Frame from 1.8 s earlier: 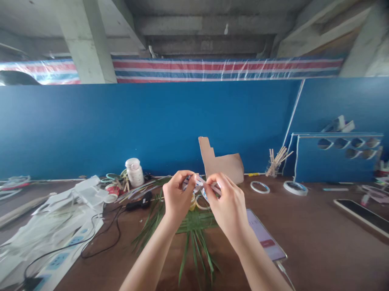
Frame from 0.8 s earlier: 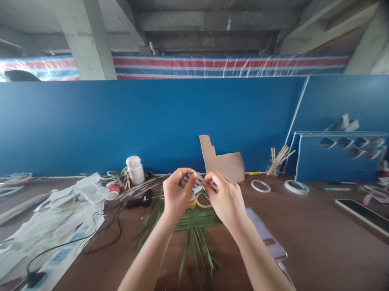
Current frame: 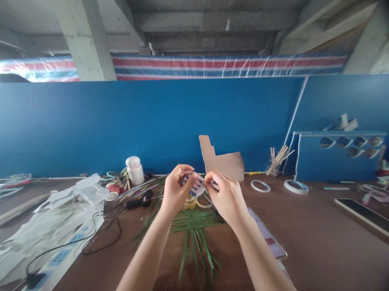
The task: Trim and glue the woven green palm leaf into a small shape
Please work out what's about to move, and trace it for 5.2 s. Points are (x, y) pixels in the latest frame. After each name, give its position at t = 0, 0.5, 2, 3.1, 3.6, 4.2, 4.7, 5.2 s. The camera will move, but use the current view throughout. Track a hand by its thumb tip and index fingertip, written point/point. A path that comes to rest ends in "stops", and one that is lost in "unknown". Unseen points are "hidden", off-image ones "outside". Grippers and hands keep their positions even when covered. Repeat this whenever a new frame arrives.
white double-sided tape roll: (213, 188) (213, 190) (207, 195) (211, 199) (210, 204) (207, 198) (209, 200) (213, 204)
round blue-and-white patterned disc: (194, 185) (194, 187) (198, 177) (196, 178) (199, 181) (200, 180) (199, 180) (201, 185)
left hand: (197, 175)/(194, 171) (198, 179)/(194, 173) (203, 178)/(192, 171) (199, 177)/(192, 176) (200, 180)/(195, 179) (201, 185)/(202, 185) (204, 183)/(204, 181) (207, 187)/(210, 183)
right hand: (209, 182)/(207, 186) (207, 182)/(206, 189) (214, 179)/(212, 177) (214, 182)/(215, 182) (216, 186)/(216, 187) (211, 182)/(214, 182) (214, 181)/(214, 183) (217, 185)/(219, 185)

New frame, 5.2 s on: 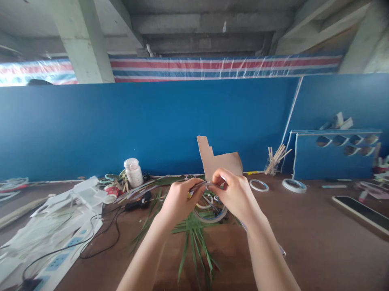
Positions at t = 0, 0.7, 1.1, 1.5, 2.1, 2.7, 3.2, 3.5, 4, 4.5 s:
white double-sided tape roll: (210, 205) (213, 211) (213, 212) (211, 211) (209, 209) (210, 211) (210, 208) (207, 208) (182, 185) (176, 183)
round blue-and-white patterned disc: (198, 186) (200, 192) (201, 192) (200, 191) (200, 192) (200, 194) (200, 193) (202, 195) (198, 186) (196, 186)
left hand: (204, 187)/(207, 184) (207, 193)/(212, 191) (209, 195)/(213, 194) (204, 194)/(208, 198) (202, 191)/(207, 193) (202, 195)/(204, 203) (202, 193)/(207, 195) (202, 192)/(202, 198) (195, 182)/(196, 186) (190, 180)/(190, 189)
right hand: (215, 185)/(216, 185) (216, 190)/(218, 189) (218, 192)/(218, 189) (215, 192)/(215, 190) (215, 188)/(216, 190) (215, 191)/(213, 192) (215, 188)/(213, 188) (214, 182)/(215, 184) (219, 205)/(221, 206) (222, 215)/(219, 208)

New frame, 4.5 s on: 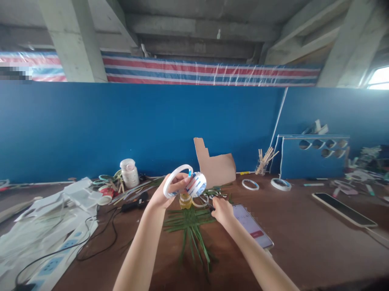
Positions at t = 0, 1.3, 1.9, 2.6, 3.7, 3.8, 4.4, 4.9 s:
white double-sided tape roll: (178, 181) (184, 182) (186, 185) (197, 192) (198, 193) (199, 194) (197, 188) (198, 194)
black-handled scissors: (211, 206) (215, 195) (213, 195) (214, 196) (210, 203) (211, 204) (213, 206) (213, 206)
left hand: (191, 179)/(190, 187) (191, 178)/(193, 180) (192, 177)/(195, 176) (198, 182)/(201, 179) (194, 181)/(195, 175) (193, 181)/(194, 176) (194, 183)/(196, 178) (198, 187)/(200, 183)
right hand: (217, 212)/(215, 206) (227, 199)/(230, 203) (224, 197)/(227, 202) (224, 197)/(226, 202) (214, 206)/(214, 205) (214, 207)/(213, 205) (212, 199)/(215, 200) (197, 181)/(205, 182)

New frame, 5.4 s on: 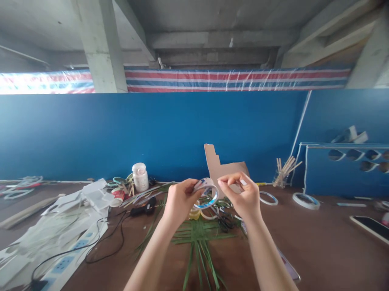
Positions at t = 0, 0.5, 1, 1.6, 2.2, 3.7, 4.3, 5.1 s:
white double-sided tape roll: (205, 196) (210, 186) (210, 184) (215, 178) (215, 189) (225, 201) (233, 209) (231, 214)
round blue-and-white patterned disc: (204, 186) (199, 179) (195, 178) (193, 185) (208, 202) (211, 193) (208, 189) (209, 199)
left hand: (203, 191)/(204, 187) (203, 183)/(196, 181) (199, 181)/(193, 178) (192, 178)/(196, 184) (210, 196)/(215, 197) (210, 192)/(211, 195) (209, 192)/(205, 182) (218, 198)/(219, 201)
right hand: (221, 183)/(228, 189) (198, 197)/(203, 198) (201, 196)/(201, 200) (217, 187)/(225, 191) (219, 198)/(228, 195) (218, 184)/(227, 186) (225, 195)/(232, 195) (222, 196)/(222, 196)

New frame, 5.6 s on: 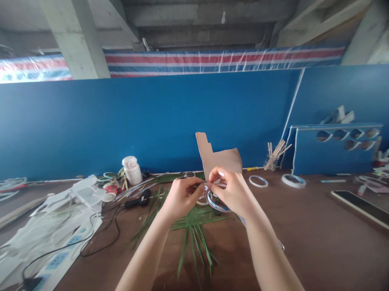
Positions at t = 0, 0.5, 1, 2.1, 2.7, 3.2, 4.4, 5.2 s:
white double-sided tape roll: (219, 200) (219, 200) (219, 200) (209, 196) (211, 194) (209, 189) stops
round blue-and-white patterned disc: (198, 188) (198, 188) (199, 188) (195, 184) (195, 183) (195, 185) (195, 186) (194, 179)
left hand: (206, 187)/(209, 187) (207, 187)/(210, 188) (207, 187)/(210, 191) (195, 180)/(194, 185) (192, 178)/(193, 182) (193, 178)/(193, 183) (195, 176)/(197, 181) (200, 176)/(205, 175)
right hand: (211, 184)/(211, 184) (211, 183)/(211, 184) (212, 183)/(211, 184) (204, 179)/(205, 179) (207, 177)/(208, 175) (208, 176)/(206, 176) (206, 178)/(202, 178) (203, 181)/(200, 178)

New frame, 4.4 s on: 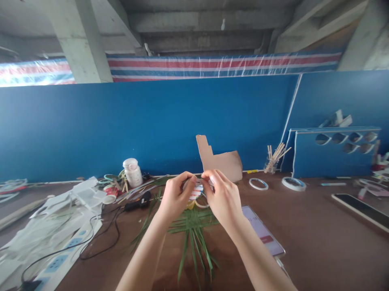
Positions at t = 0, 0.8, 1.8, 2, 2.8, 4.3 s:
white double-sided tape roll: (209, 189) (208, 191) (206, 194) (208, 195) (213, 199) (214, 204)
round blue-and-white patterned disc: (196, 188) (195, 182) (197, 179) (197, 179) (200, 182) (199, 186)
left hand: (196, 178)/(198, 183) (201, 179)/(205, 177) (201, 178)/(202, 173) (202, 180)/(204, 174) (204, 187)/(209, 175) (201, 184)/(209, 179)
right hand: (207, 181)/(203, 180) (204, 183)/(201, 181) (215, 177)/(213, 177) (215, 178)/(213, 177) (218, 180)/(216, 181) (219, 184)/(217, 188)

